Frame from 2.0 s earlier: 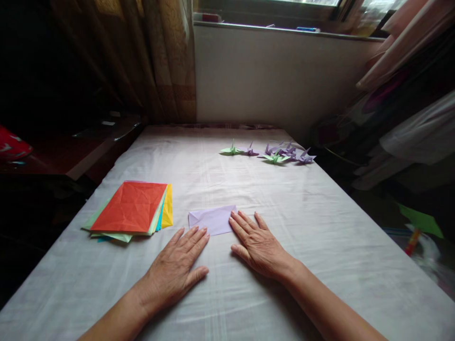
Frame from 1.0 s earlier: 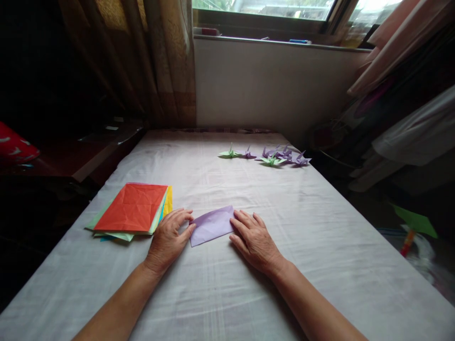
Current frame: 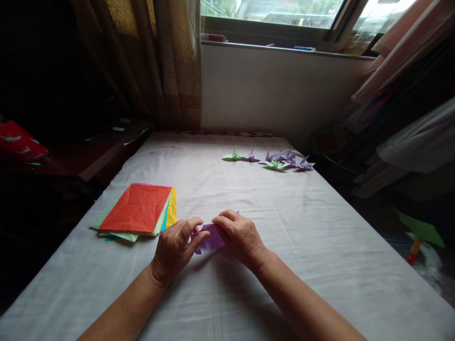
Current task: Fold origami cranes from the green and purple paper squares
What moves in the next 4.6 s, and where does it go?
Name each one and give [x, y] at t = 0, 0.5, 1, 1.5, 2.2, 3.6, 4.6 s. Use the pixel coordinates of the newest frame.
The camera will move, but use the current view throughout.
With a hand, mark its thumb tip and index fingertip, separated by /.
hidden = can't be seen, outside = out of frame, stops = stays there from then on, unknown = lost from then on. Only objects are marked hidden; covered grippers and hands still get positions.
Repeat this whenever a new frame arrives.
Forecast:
light purple origami paper sheet: [211, 238] [215, 227] [220, 231] [219, 230] [216, 228] stops
left hand: [205, 232]/[201, 224] [193, 229]/[201, 225] [194, 241]/[205, 242] [194, 235]/[203, 233] [197, 227]/[188, 202] [229, 268]/[233, 237] [231, 272]/[228, 235]
right hand: [217, 224]/[211, 222] [241, 226]/[232, 227] [246, 241]/[237, 235] [251, 249]/[234, 239] [240, 229]/[238, 236] [234, 231]/[239, 241] [237, 227]/[238, 234]

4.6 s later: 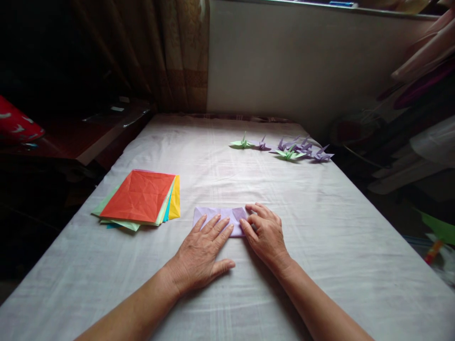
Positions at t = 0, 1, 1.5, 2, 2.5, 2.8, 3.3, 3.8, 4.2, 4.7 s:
left hand: [235, 267]/[233, 228] [234, 266]/[236, 232] [233, 264]/[237, 234] [233, 264]/[237, 234] [228, 265]/[233, 234] [207, 272]/[214, 238] [197, 272]/[200, 236] [197, 269]/[200, 237] [193, 264]/[195, 235] [209, 225]/[206, 206]
right hand: [243, 220]/[244, 227] [247, 229]/[254, 205] [241, 210]/[239, 210] [246, 215]/[239, 202] [231, 248]/[231, 219] [230, 250]/[230, 219] [233, 243]/[236, 217] [206, 268]/[209, 233] [234, 259]/[237, 229] [234, 259]/[236, 229]

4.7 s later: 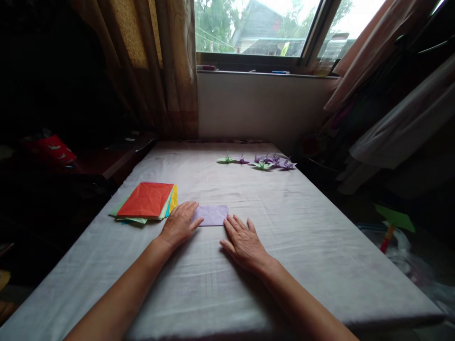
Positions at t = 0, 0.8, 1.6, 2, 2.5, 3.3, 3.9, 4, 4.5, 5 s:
light purple origami paper sheet: [210, 215] [212, 217] [213, 217] [211, 217] [209, 210] [211, 206] stops
left hand: [201, 218]/[199, 205] [204, 221]/[204, 205] [204, 220]/[206, 206] [199, 211]/[206, 205] [197, 211]/[206, 209] [210, 221]/[213, 219] [201, 223]/[204, 225] [203, 226]/[203, 227] [201, 222]/[203, 211] [212, 230]/[215, 219]
right hand: [220, 241]/[222, 221] [224, 218]/[226, 207] [225, 219]/[226, 212] [224, 217]/[223, 208] [226, 217]/[218, 222] [219, 217]/[215, 217] [219, 219]/[216, 220] [218, 221]/[216, 222] [217, 216]/[219, 219] [216, 216]/[220, 219]

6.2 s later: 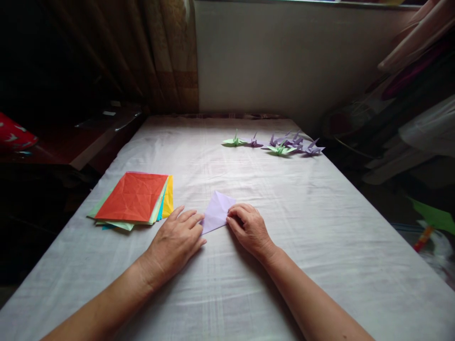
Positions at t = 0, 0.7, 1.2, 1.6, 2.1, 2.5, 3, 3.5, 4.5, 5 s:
light purple origami paper sheet: [217, 212] [219, 207] [223, 212] [223, 214] [222, 214] [222, 208] [221, 206] stops
left hand: [205, 238]/[201, 234] [203, 222]/[204, 228] [195, 209]/[201, 189] [220, 249]/[224, 217] [219, 236]/[221, 216] [217, 230]/[215, 221] [208, 218]/[212, 206] [225, 238]/[229, 215] [206, 243]/[210, 222] [219, 215]/[217, 200]
right hand: [229, 218]/[227, 219] [223, 221]/[218, 220] [238, 202]/[239, 201] [235, 209]/[234, 212] [235, 226]/[226, 220] [231, 221]/[227, 221] [232, 212]/[232, 216] [231, 211]/[233, 215] [234, 211]/[231, 212] [236, 212]/[233, 203]

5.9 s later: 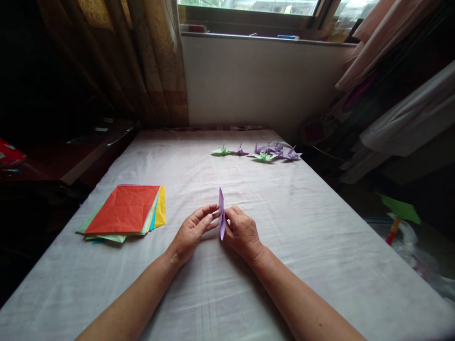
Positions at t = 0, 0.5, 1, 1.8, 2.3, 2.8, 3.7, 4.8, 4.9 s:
light purple origami paper sheet: [222, 214] [217, 221] [218, 223] [215, 221] [218, 225] [218, 225] [214, 229] stops
left hand: [214, 215]/[218, 206] [216, 223]/[216, 213] [216, 225]/[217, 215] [217, 224]/[217, 213] [217, 224]/[218, 213] [217, 224]/[218, 214] [214, 225]/[214, 211] [214, 226]/[217, 212] [211, 228]/[216, 211]
right hand: [225, 218]/[220, 219] [220, 218]/[216, 220] [219, 217]/[220, 224] [219, 217]/[220, 224] [220, 217]/[218, 223] [220, 217]/[223, 226] [219, 218]/[216, 222] [220, 227]/[221, 222] [223, 229]/[220, 219]

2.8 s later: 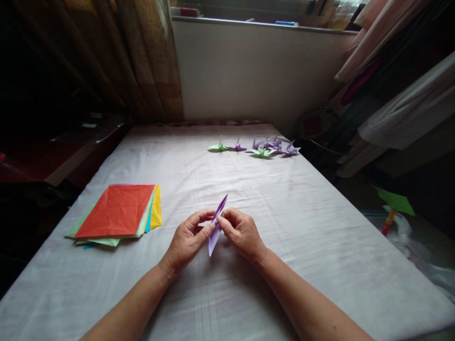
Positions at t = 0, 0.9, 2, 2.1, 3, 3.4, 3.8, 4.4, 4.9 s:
light purple origami paper sheet: [216, 225] [213, 229] [213, 231] [213, 232] [212, 231] [214, 233] [213, 232] [209, 231] [201, 235]
left hand: [216, 225]/[216, 214] [212, 225]/[212, 210] [212, 226]/[215, 212] [209, 229]/[214, 211] [217, 226]/[217, 212] [218, 228]/[219, 214] [216, 226]/[217, 213] [203, 223]/[206, 205] [196, 227]/[200, 225]
right hand: [218, 217]/[221, 226] [217, 218]/[214, 222] [219, 227]/[219, 222] [222, 229]/[218, 219] [216, 224]/[216, 222] [216, 224]/[219, 224] [221, 222]/[219, 227] [217, 227]/[214, 231] [215, 226]/[214, 217]

